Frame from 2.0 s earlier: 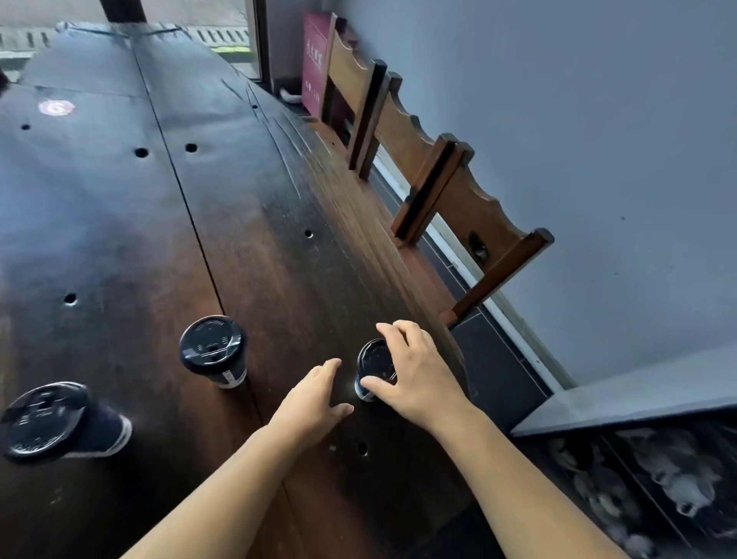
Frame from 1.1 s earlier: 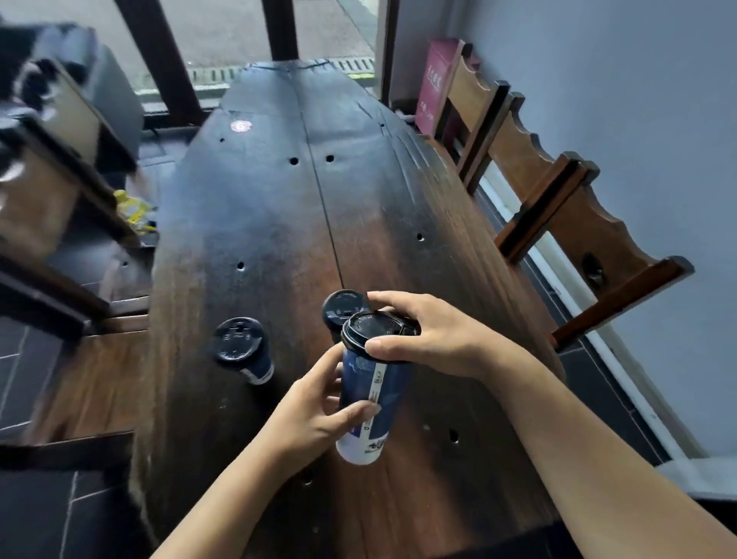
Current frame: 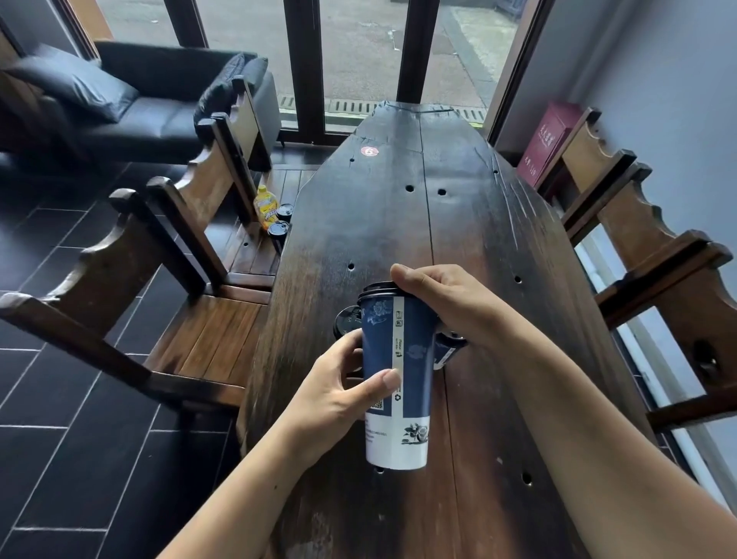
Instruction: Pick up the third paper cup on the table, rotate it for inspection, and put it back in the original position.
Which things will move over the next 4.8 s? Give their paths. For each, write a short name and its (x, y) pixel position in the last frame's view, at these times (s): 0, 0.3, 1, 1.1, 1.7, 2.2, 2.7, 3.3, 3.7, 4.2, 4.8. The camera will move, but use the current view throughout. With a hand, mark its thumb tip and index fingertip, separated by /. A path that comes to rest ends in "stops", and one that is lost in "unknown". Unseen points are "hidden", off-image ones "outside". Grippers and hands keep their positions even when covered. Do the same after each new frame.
blue paper cup with black lid: (397, 378) (396, 373) (418, 409) (420, 403) (414, 416) (409, 421) (408, 417) (402, 410) (392, 371) (396, 370) (376, 339)
left hand: (406, 372)/(392, 336) (403, 368)/(389, 331) (423, 432)/(418, 384) (421, 435)/(420, 385) (416, 437)/(411, 398) (418, 436)/(404, 413) (412, 437)/(407, 406) (416, 413)/(406, 377) (406, 349)/(397, 335) (402, 343)/(400, 333) (379, 333)/(368, 326)
right hand: (391, 268)/(400, 306) (386, 266)/(396, 307) (423, 372)/(420, 362) (427, 379)/(423, 369) (389, 368)/(405, 376) (399, 373)/(405, 385) (396, 370)/(404, 382) (404, 329)/(390, 340) (391, 275)/(381, 290) (390, 267)/(385, 295) (421, 362)/(410, 344)

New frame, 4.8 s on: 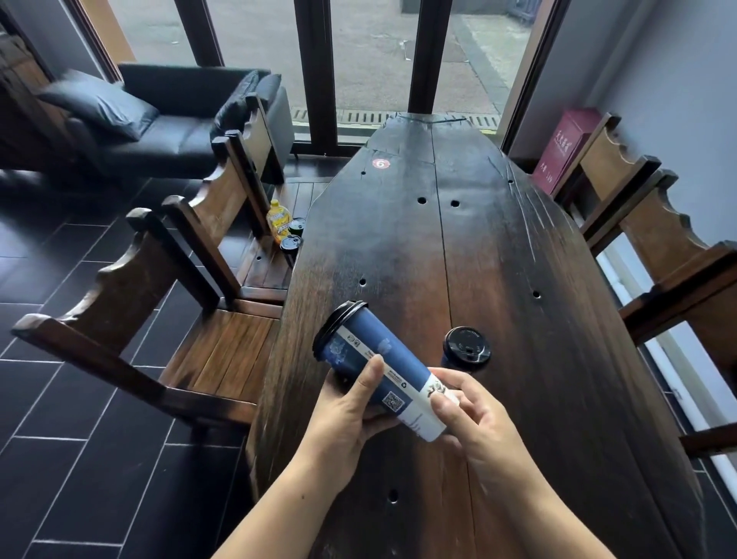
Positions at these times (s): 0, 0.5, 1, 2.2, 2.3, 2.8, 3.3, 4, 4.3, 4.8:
blue paper cup with black lid: (386, 371) (408, 405) (398, 415) (397, 410) (397, 407) (409, 403) (408, 417) (421, 411) (411, 417) (403, 425)
left hand: (388, 366)/(378, 354) (325, 364)/(354, 389) (334, 381)/(363, 400) (337, 375)/(366, 401) (338, 372)/(365, 394) (348, 405)/(358, 376) (341, 381)/(378, 410) (359, 416)/(367, 378) (337, 376)/(374, 394) (348, 392)/(369, 398)
right hand: (434, 399)/(423, 376) (452, 380)/(445, 380) (439, 394)/(433, 374) (444, 396)/(437, 368) (446, 397)/(437, 362) (459, 379)/(448, 374) (450, 402)/(444, 375) (477, 387)/(465, 385) (454, 410)/(452, 381) (453, 417)/(446, 383)

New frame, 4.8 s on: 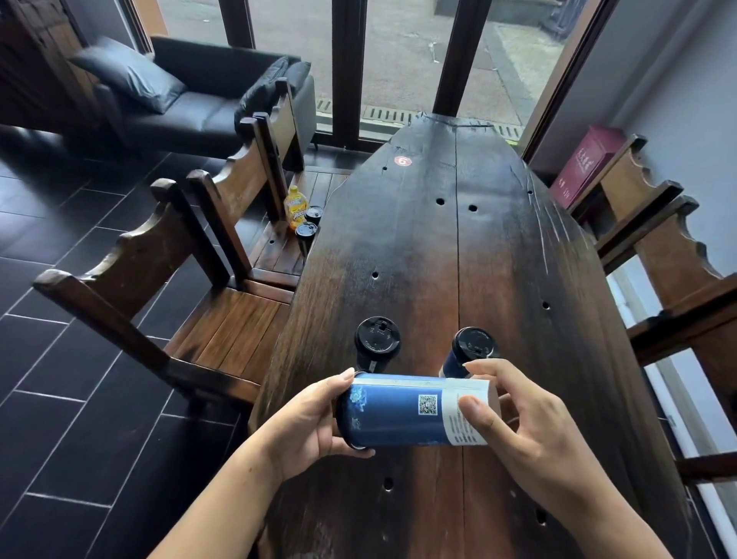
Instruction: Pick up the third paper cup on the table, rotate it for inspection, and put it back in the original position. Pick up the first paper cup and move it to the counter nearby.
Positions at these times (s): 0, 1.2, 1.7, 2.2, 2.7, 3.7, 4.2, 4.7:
blue paper cup with black lid: (417, 410) (483, 411) (555, 435) (563, 377) stops
left hand: (365, 373)/(381, 383) (503, 395)/(481, 373) (564, 437)/(556, 417) (562, 396)/(558, 375) (559, 398)/(556, 360) (493, 451)/(470, 410) (434, 435)/(427, 405) (389, 427)/(382, 402)
right hand: (473, 403)/(464, 373) (472, 472)/(478, 421) (559, 439)/(550, 429) (570, 393)/(561, 375) (562, 397)/(566, 373) (533, 459)/(540, 442) (510, 459)/(518, 441) (459, 441)/(463, 425)

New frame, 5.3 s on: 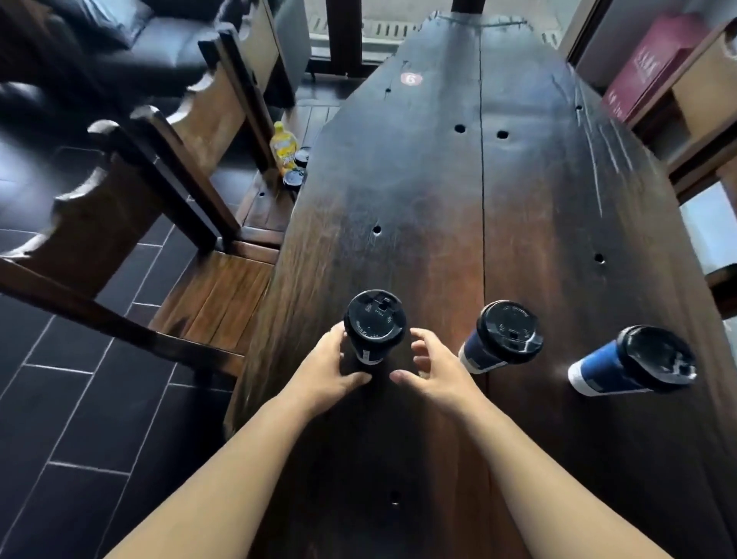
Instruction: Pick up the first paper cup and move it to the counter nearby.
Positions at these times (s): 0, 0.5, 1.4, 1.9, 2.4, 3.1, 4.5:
blue paper cup with black lid: (374, 326) (373, 324) (88, 380) outside hidden hidden hidden
left hand: (367, 381)/(360, 328) (371, 349)/(367, 315) (78, 420)/(86, 324) outside unknown
right hand: (390, 378)/(409, 333) (374, 337)/(383, 306) (77, 420)/(121, 318) outside unknown

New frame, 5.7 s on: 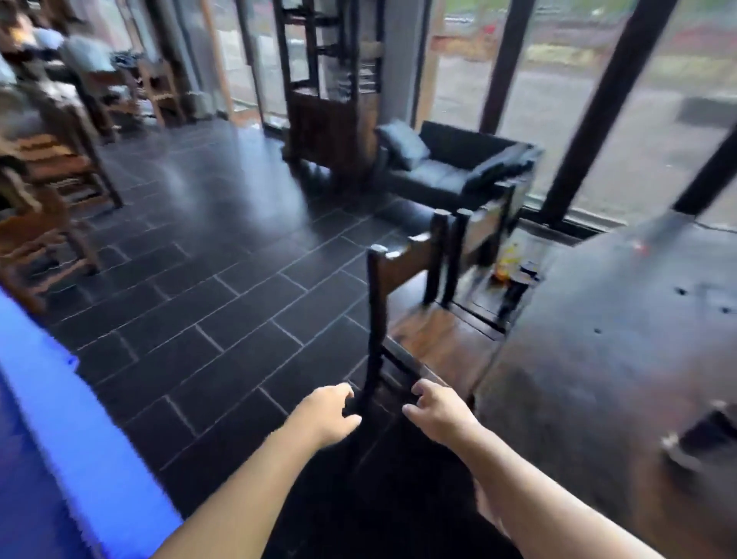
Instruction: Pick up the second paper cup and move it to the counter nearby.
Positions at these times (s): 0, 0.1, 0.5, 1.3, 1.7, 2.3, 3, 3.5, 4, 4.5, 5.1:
blue paper cup with black lid: (702, 438) (702, 438) (702, 438) (702, 438) (711, 438) (730, 412) (666, 332) (320, 287) (45, 322) outside outside
left hand: (359, 416)/(351, 397) (423, 436)/(413, 414) (616, 489)/(600, 462) (679, 451)/(668, 422) (697, 453)/(711, 430) (734, 423)/(732, 399) (691, 331)/(658, 317) (327, 286)/(315, 277) (50, 320)/(32, 327) outside outside
right hand: (406, 407)/(413, 398) (476, 442)/(479, 435) (679, 539)/(683, 534) outside (726, 444)/(736, 426) outside (690, 317)/(676, 315) (318, 272)/(325, 275) (26, 308)/(45, 310) outside outside

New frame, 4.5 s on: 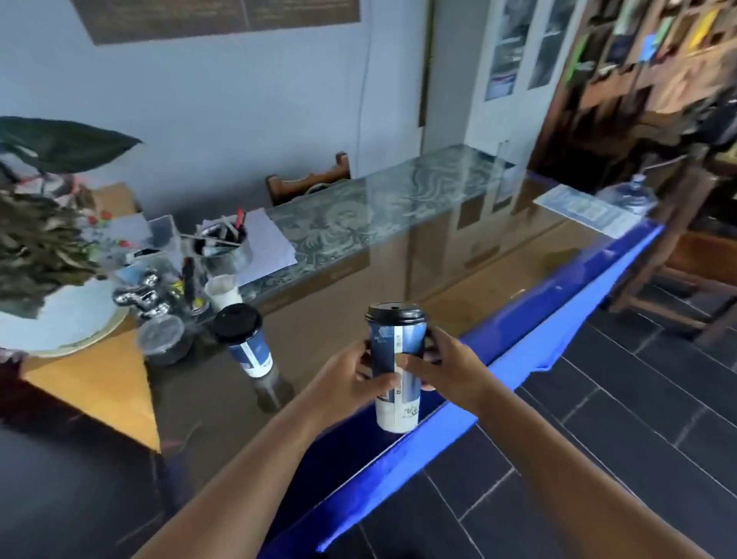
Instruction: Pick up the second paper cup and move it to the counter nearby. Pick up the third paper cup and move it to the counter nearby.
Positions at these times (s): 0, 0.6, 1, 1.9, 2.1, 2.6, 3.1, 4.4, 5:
blue paper cup with black lid: (396, 367) (339, 306) (324, 298) (329, 302) (329, 302) hidden hidden hidden hidden
left hand: (404, 376)/(393, 351) (343, 328)/(326, 302) (332, 322)/(312, 298) (331, 362)/(311, 338) (349, 369)/(338, 347) (605, 548)/(612, 514) unknown
right hand: (397, 357)/(405, 342) (345, 324)/(343, 296) (337, 316)/(327, 286) (366, 356)/(370, 331) (391, 364)/(402, 346) outside unknown

